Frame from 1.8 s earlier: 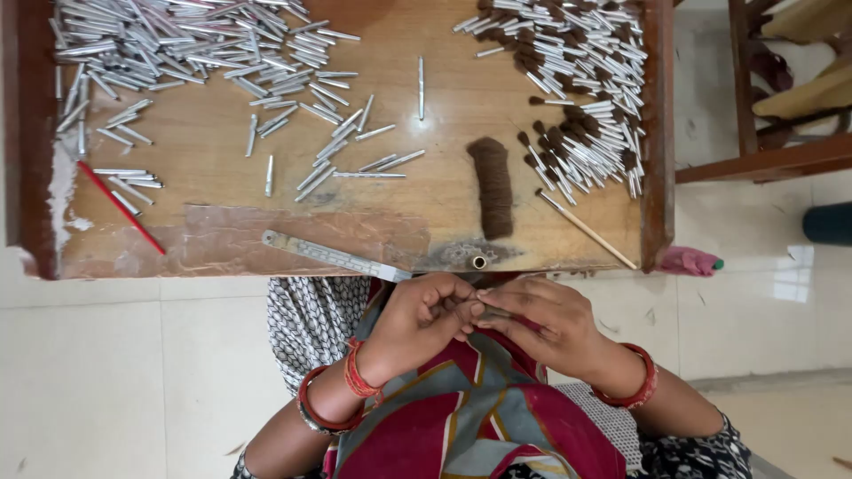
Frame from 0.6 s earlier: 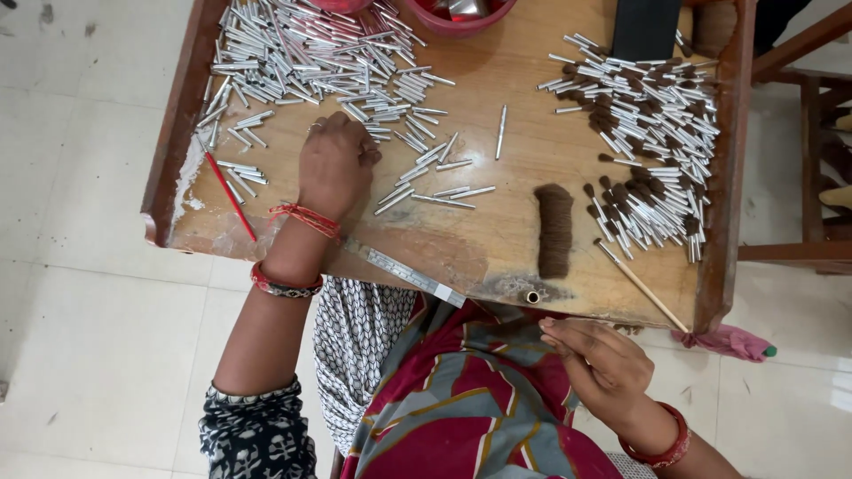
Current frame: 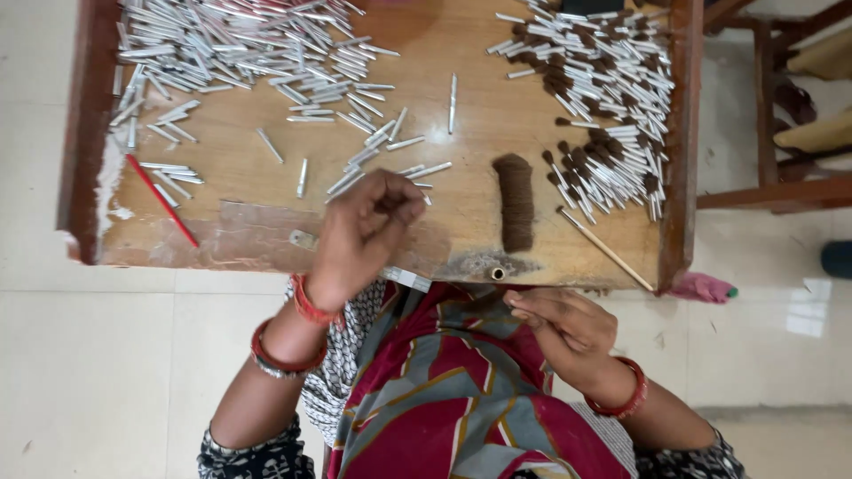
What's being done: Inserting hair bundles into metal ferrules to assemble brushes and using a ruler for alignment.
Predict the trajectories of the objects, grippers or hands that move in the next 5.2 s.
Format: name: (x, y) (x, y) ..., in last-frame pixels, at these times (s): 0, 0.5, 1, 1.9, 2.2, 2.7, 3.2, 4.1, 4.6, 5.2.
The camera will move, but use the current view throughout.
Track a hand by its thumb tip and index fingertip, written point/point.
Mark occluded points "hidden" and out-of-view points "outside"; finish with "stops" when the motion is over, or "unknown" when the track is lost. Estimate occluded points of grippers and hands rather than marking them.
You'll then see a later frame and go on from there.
silver metal ferrule: hidden (504, 302) (502, 304) (497, 294) (490, 288) (501, 292) (500, 289) (472, 247) (484, 259) (494, 268)
thin wooden-handled brush: (606, 249) (606, 249) (606, 249) (606, 249) (606, 249) (606, 249) (606, 249) (546, 289) (537, 291) (599, 238)
left hand: (415, 208)/(412, 196) (486, 296)/(484, 291) (483, 299)/(482, 296) (482, 297)/(481, 290) (478, 296)/(475, 283) (483, 299)/(483, 290) (483, 301)/(479, 290) (470, 258)/(471, 247) (483, 271)/(481, 259) (490, 285)/(491, 271)
right hand: (529, 310)/(518, 299) (519, 314)/(520, 303) (511, 311)/(511, 296) (512, 320)/(503, 284) (520, 318)/(518, 282) (516, 311)/(516, 287) (505, 322)/(521, 281) (550, 295)/(542, 277) (536, 298)/(529, 280) (565, 251)/(567, 241)

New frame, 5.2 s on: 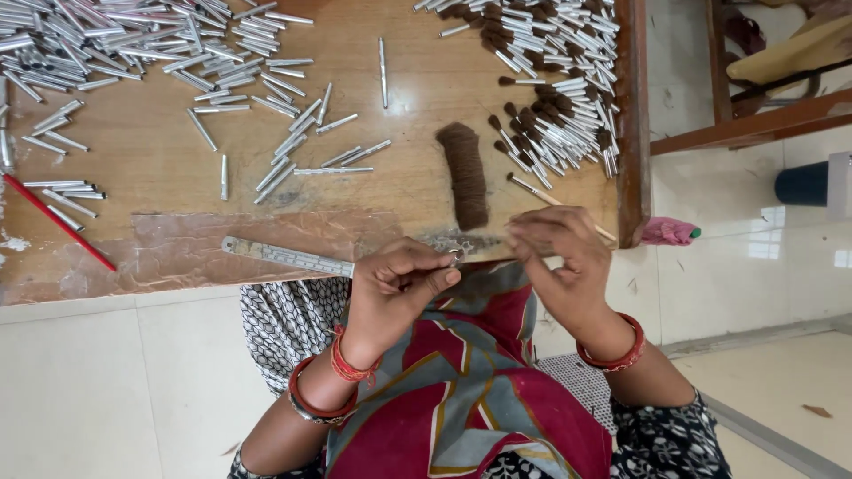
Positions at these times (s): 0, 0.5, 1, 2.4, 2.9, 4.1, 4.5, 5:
silver metal ferrule: (450, 262) (457, 278) (458, 278) (391, 282) (560, 167) hidden hidden hidden
left hand: (450, 275)/(450, 261) (462, 291)/(459, 279) (463, 293)/(459, 282) (338, 288)/(339, 267) (410, 237)/(409, 218) (469, 237)/(485, 149) (468, 231)/(479, 145) (421, 242)/(405, 189)
right hand: (525, 230)/(526, 220) (471, 279)/(477, 270) (473, 280)/(477, 272) (411, 296)/(391, 280) (560, 177)/(559, 160) (488, 259)/(483, 251) (493, 273)/(480, 261) (494, 272)/(479, 251)

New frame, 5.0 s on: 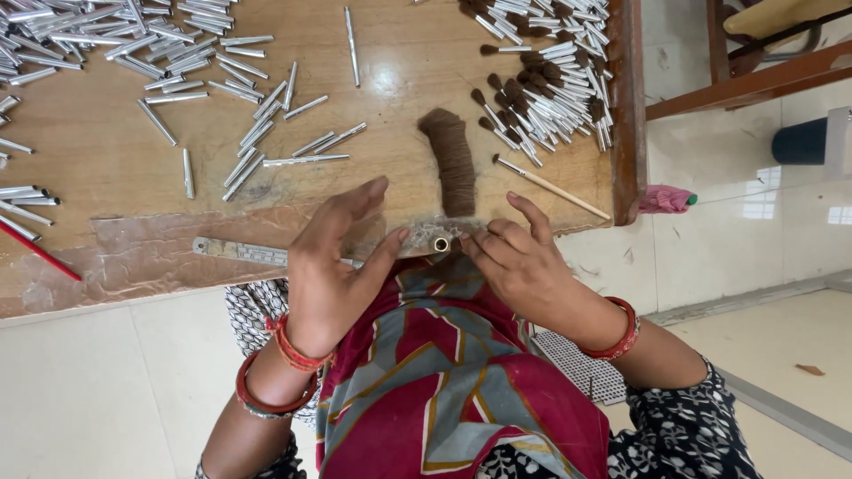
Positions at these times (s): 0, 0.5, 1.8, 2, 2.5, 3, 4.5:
small tuft of brown hair: (461, 241) (451, 282) (456, 243) (452, 246) (450, 253) (455, 259) (454, 252)
small brass shaping cup: (441, 245) (441, 245) (450, 249) (448, 250) (450, 255) (455, 261) (454, 253)
left hand: (404, 237)/(381, 183) (441, 299)/(441, 273) (442, 260)/(442, 239) (440, 265)/(444, 245) (437, 268)/(429, 214) (440, 275)/(425, 211) (445, 275)/(435, 248)
right hand: (485, 261)/(467, 240) (478, 295)/(465, 276) (469, 252)/(465, 240) (464, 258)/(458, 241) (460, 281)/(452, 245) (463, 278)/(465, 231) (461, 260)/(447, 237)

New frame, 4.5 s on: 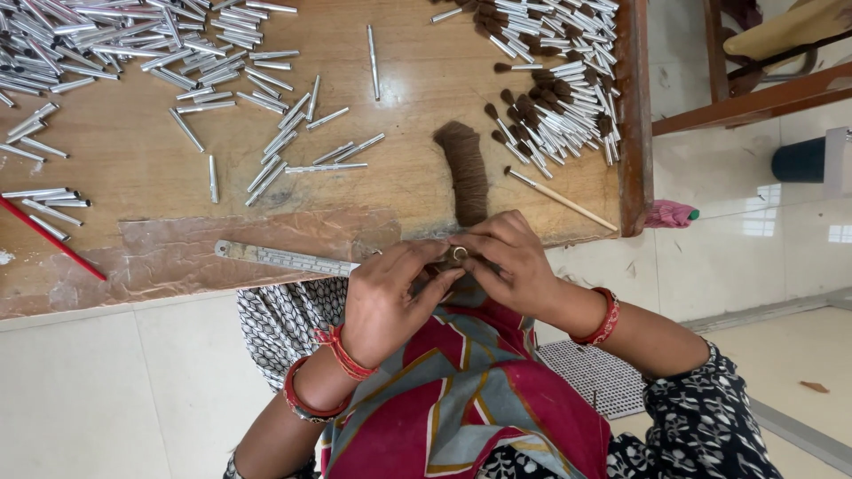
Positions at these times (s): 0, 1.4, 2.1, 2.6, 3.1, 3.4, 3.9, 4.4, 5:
small tuft of brown hair: (459, 253) (451, 249) (467, 290) (461, 282) (456, 293) (458, 298) (475, 287) stops
left hand: (451, 275)/(441, 248) (450, 264)/(444, 248) (457, 297)/(468, 295) (439, 287)/(443, 285) (456, 297)/(453, 300) (454, 303)/(459, 303) (189, 163)/(171, 164) (192, 105)/(188, 97) (200, 125)/(195, 123)
right hand: (466, 262)/(453, 239) (459, 254)/(454, 240) (486, 299)/(478, 289) (486, 294)/(476, 282) (471, 311)/(459, 290) (476, 308)/(462, 294) (488, 293)/(478, 282) stops

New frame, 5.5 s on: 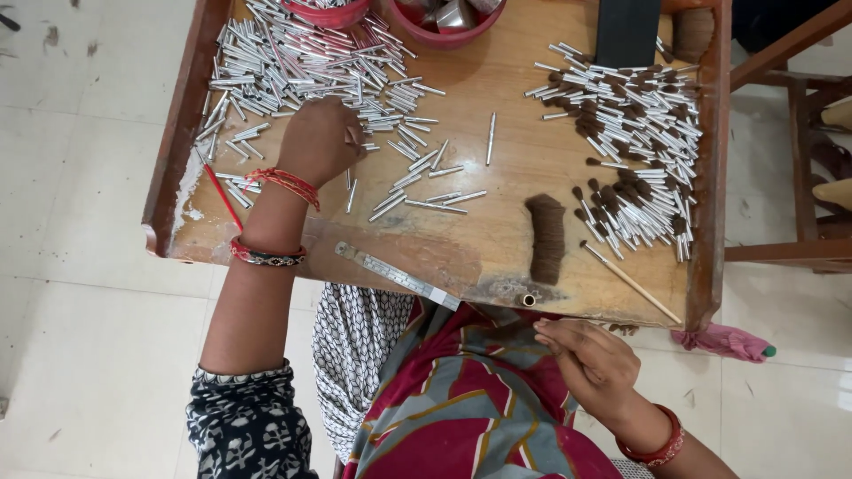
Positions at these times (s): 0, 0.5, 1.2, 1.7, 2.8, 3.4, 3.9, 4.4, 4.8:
silver metal ferrule: hidden (505, 313) (517, 323) (515, 314) (520, 317) (519, 312) (497, 277) (497, 269) (507, 281)
small tuft of brown hair: (538, 327) (525, 316) (525, 317) (523, 310) (527, 321) (532, 313) hidden hidden hidden
thin wooden-handled brush: (631, 282) (631, 282) (631, 282) (631, 282) (631, 282) (631, 282) (622, 268) (564, 314) (558, 315)
left hand: (359, 148)/(356, 147) (496, 302)/(493, 290) (505, 308)/(506, 301) (502, 306)/(499, 299) (507, 315)/(504, 307) (500, 312)/(496, 303) (500, 286)/(499, 275) (499, 276)/(500, 267) (508, 292)/(506, 278)
right hand: (548, 336)/(544, 324) (540, 333)/(541, 319) (531, 326)/(532, 310) (529, 320)/(528, 294) (537, 332)/(536, 307) (523, 338)/(539, 299) (595, 281)/(600, 260) (564, 317)/(559, 300) (557, 319)/(552, 303)

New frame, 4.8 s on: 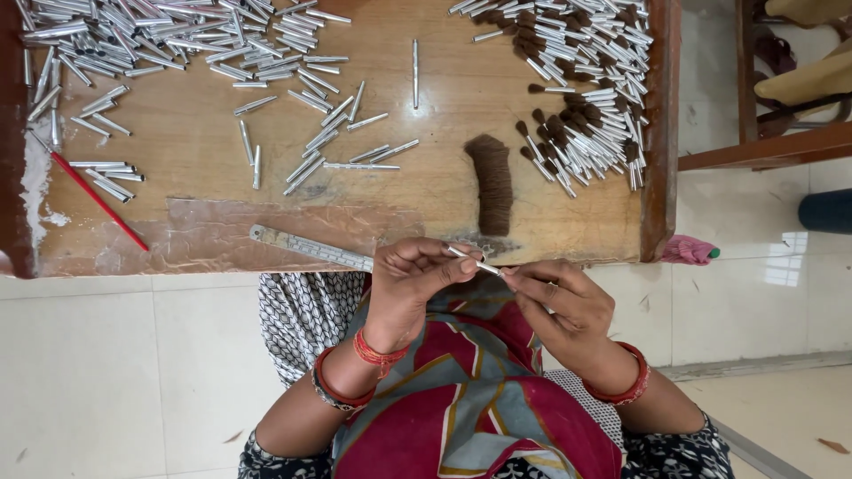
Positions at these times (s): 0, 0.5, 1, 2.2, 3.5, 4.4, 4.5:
silver metal ferrule: (461, 254) (458, 249) (477, 269) (458, 284) (406, 276) (449, 293) (454, 293)
thin wooden-handled brush: (519, 281) (585, 223) (580, 216) stops
left hand: (462, 267)/(458, 252) (461, 265)/(460, 247) (482, 280)/(479, 266) (463, 304)/(448, 289) (363, 280)/(354, 255) (458, 311)/(451, 302) (461, 312)/(454, 303)
right hand: (518, 287)/(511, 273) (574, 231)/(569, 211) (489, 275)/(491, 260) (466, 295)/(469, 282) (425, 292)/(408, 277) (466, 297)/(460, 287) (466, 295)/(464, 290)

